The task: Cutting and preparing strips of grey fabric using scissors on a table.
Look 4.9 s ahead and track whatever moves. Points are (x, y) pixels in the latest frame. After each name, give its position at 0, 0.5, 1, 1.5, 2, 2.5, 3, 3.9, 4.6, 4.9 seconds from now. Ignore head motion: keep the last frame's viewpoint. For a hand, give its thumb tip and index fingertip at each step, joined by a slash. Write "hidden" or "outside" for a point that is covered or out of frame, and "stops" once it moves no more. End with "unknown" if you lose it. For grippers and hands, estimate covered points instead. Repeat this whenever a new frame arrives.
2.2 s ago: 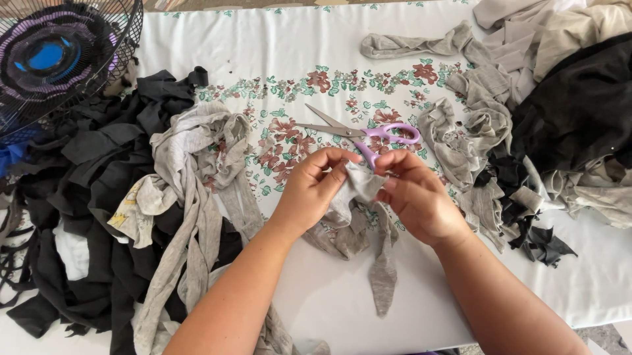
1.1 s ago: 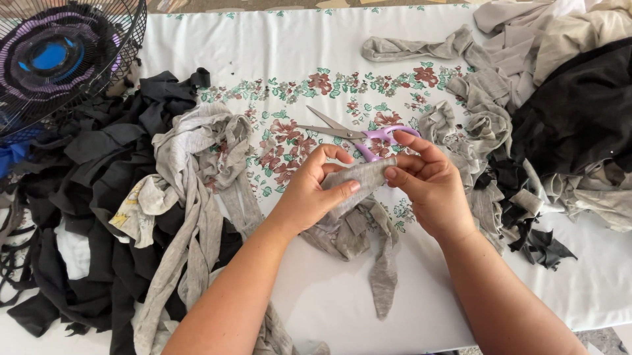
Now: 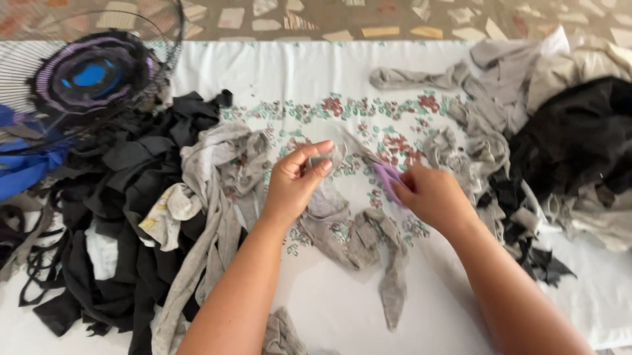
purple-handled scissors: (378, 166) (364, 185) (360, 186) (363, 188) (362, 190) (361, 189) (361, 193) (368, 198) (374, 200) (384, 151)
grey fabric strip with pointed end: (360, 242) (337, 243) (340, 243) (336, 242) (337, 241) (337, 243) (339, 244) (342, 244) (345, 246) (350, 244)
left hand: (331, 164)/(331, 145) (309, 146)/(298, 115) (316, 151)/(289, 108) (315, 149)/(292, 109) (319, 152)/(301, 112) (319, 151)/(301, 114) (312, 144)/(300, 118) (323, 166)/(310, 123) (325, 174)/(319, 129) (326, 171)/(319, 131)
right hand: (394, 186)/(405, 183) (380, 213)/(372, 214) (374, 216)/(368, 219) (374, 215)/(373, 222) (379, 214)/(372, 225) (379, 214)/(369, 224) (374, 222)/(375, 227) (383, 229)/(385, 230) (390, 226)/(389, 226) (398, 191)/(404, 178)

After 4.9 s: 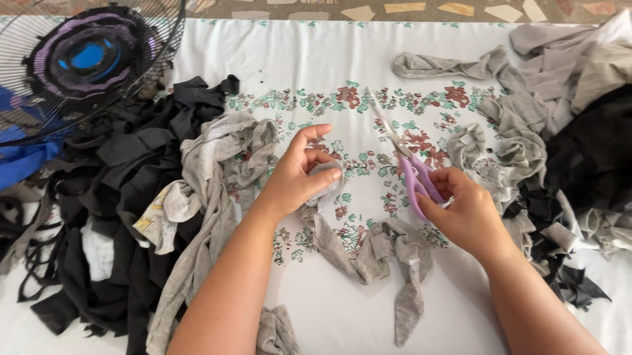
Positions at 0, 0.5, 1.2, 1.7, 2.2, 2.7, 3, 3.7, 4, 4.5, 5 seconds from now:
grey fabric strip with pointed end: (363, 261) (366, 258) (368, 257) (366, 255) (366, 255) (366, 255) (366, 255) (376, 219) (373, 219) (381, 218) (381, 211)
long grey fabric loop: (492, 163) (489, 150) (457, 193) (396, 149) (390, 151) (391, 135) (378, 152) stops
small grey fabric scrap: hidden hidden hidden hidden hidden hidden hidden hidden hidden (494, 149) (488, 164)
left hand: (338, 176)/(331, 131) (337, 169)/(333, 139) (362, 192)/(369, 175) (261, 127)/(264, 125) (273, 137)/(251, 105) (290, 134)/(251, 104) (303, 136)/(283, 108) (294, 155)/(290, 114) (311, 152)/(306, 123) (297, 150)/(299, 117) (336, 161)/(338, 137)
right hand: (419, 199)/(426, 183) (469, 168)/(477, 149) (401, 227)/(398, 197) (516, 146)/(516, 140) (504, 144)/(500, 137) (503, 154)/(531, 114) (412, 195)/(412, 169) (434, 191)/(430, 172) (413, 221)/(407, 186) (495, 158)/(501, 135) (433, 203)/(424, 179)

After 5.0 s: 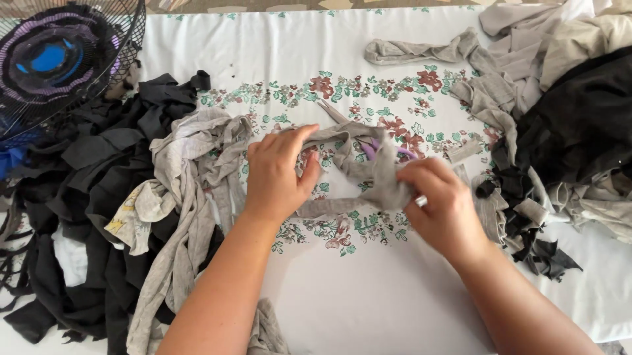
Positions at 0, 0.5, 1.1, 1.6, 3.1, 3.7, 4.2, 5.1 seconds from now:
grey fabric strip with pointed end: (360, 202) (319, 257) (366, 200) (366, 200) (352, 203) (342, 185) (340, 191) (304, 258)
long grey fabric loop: (348, 141) (324, 170) (352, 132) (347, 143) (374, 152) (342, 154) (343, 157) (318, 163)
left hand: (313, 154)/(313, 129) (302, 151)/(304, 118) (284, 139)/(257, 98) (310, 154)/(300, 149) (313, 163)/(352, 153) (253, 126)/(267, 110) (291, 135)/(279, 114) (273, 135)/(264, 106)
right hand: (412, 192)/(402, 168) (380, 210)/(361, 190) (439, 147)/(457, 121) (394, 180)/(392, 173) (385, 203)/(383, 178) (372, 217)/(367, 189) (420, 182)/(416, 172) (361, 229)/(345, 200)

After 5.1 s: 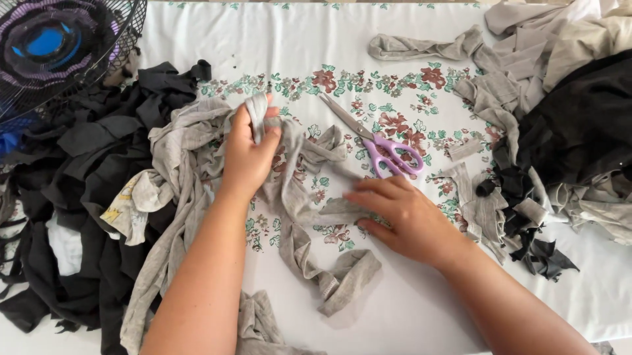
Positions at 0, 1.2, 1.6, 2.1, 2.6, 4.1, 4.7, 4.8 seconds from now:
grey fabric strip with pointed end: (306, 251) (301, 264) stops
long grey fabric loop: (321, 158) (440, 144) (415, 142) (406, 151) (349, 151) (355, 156) (373, 151) (371, 152)
left hand: (278, 127)/(270, 98) (358, 178)/(357, 170) (276, 119)/(280, 122) (381, 179)/(372, 155) (317, 123)/(332, 109) (343, 138)/(349, 97) (391, 206)/(392, 164) (394, 201)/(387, 161)
right hand: (363, 225)/(348, 196) (528, 138)/(520, 158) (503, 128)/(503, 135) (458, 172)/(467, 109) (382, 249)/(367, 240) (371, 239)/(361, 232) (419, 173)/(430, 121) (426, 171)/(434, 116)

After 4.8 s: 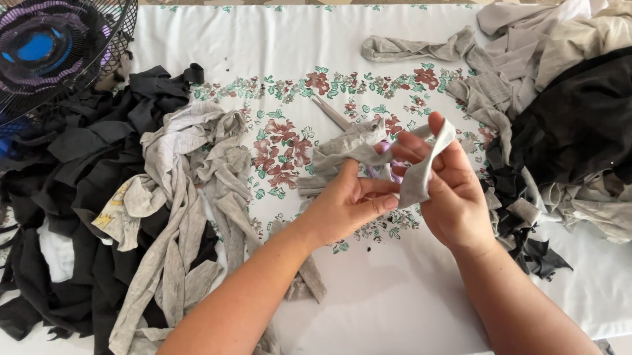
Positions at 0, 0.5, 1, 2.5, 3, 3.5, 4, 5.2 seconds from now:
long grey fabric loop: (370, 153) (382, 151) (384, 130) (399, 205) (394, 177) (381, 163) (388, 180) (387, 174)
left hand: (394, 202)/(386, 162) (395, 202)/(395, 159) (291, 127)/(291, 94) (230, 98)/(248, 75) (346, 159)/(357, 136) (385, 186)/(379, 157) (389, 186)/(374, 187) (383, 180)/(362, 150)
right hand: (425, 172)/(433, 117) (445, 154)/(456, 111) (522, 125)/(548, 103) (598, 128)/(565, 110) (426, 152)/(448, 136) (400, 180)/(397, 175) (414, 178)/(419, 145) (406, 184)/(416, 178)

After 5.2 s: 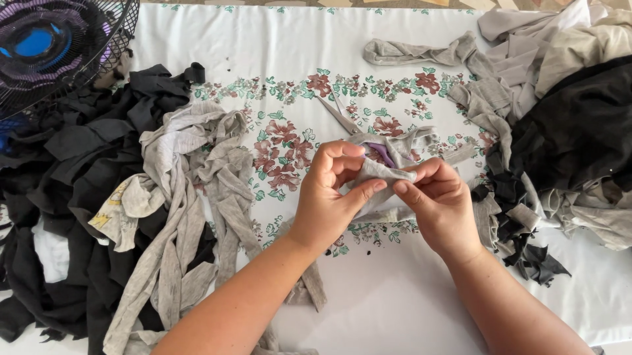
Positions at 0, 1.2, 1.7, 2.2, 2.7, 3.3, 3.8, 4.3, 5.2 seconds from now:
purple-handled scissors: (360, 137) (360, 137) (360, 140) (362, 138) (409, 125) (433, 131) (412, 136) (358, 181) (347, 188)
long grey fabric loop: (385, 177) (339, 202) (356, 217) (351, 224) (352, 228) (357, 218) (365, 228) (339, 217) (335, 225)
left hand: (381, 184)/(360, 153) (296, 132)/(296, 113) (321, 146)/(324, 141) (313, 137)/(318, 133) (343, 159)/(352, 161) (352, 182)/(356, 185) (371, 194)/(359, 194) (281, 107)/(286, 113) (294, 113)/(295, 115)
right hand: (403, 187)/(413, 182) (416, 180)/(414, 165) (370, 194)/(374, 174) (381, 176)/(395, 152) (393, 172)/(385, 160) (393, 175)/(402, 159) (385, 179)/(391, 163) (372, 207)/(357, 214) (357, 223)/(352, 220)

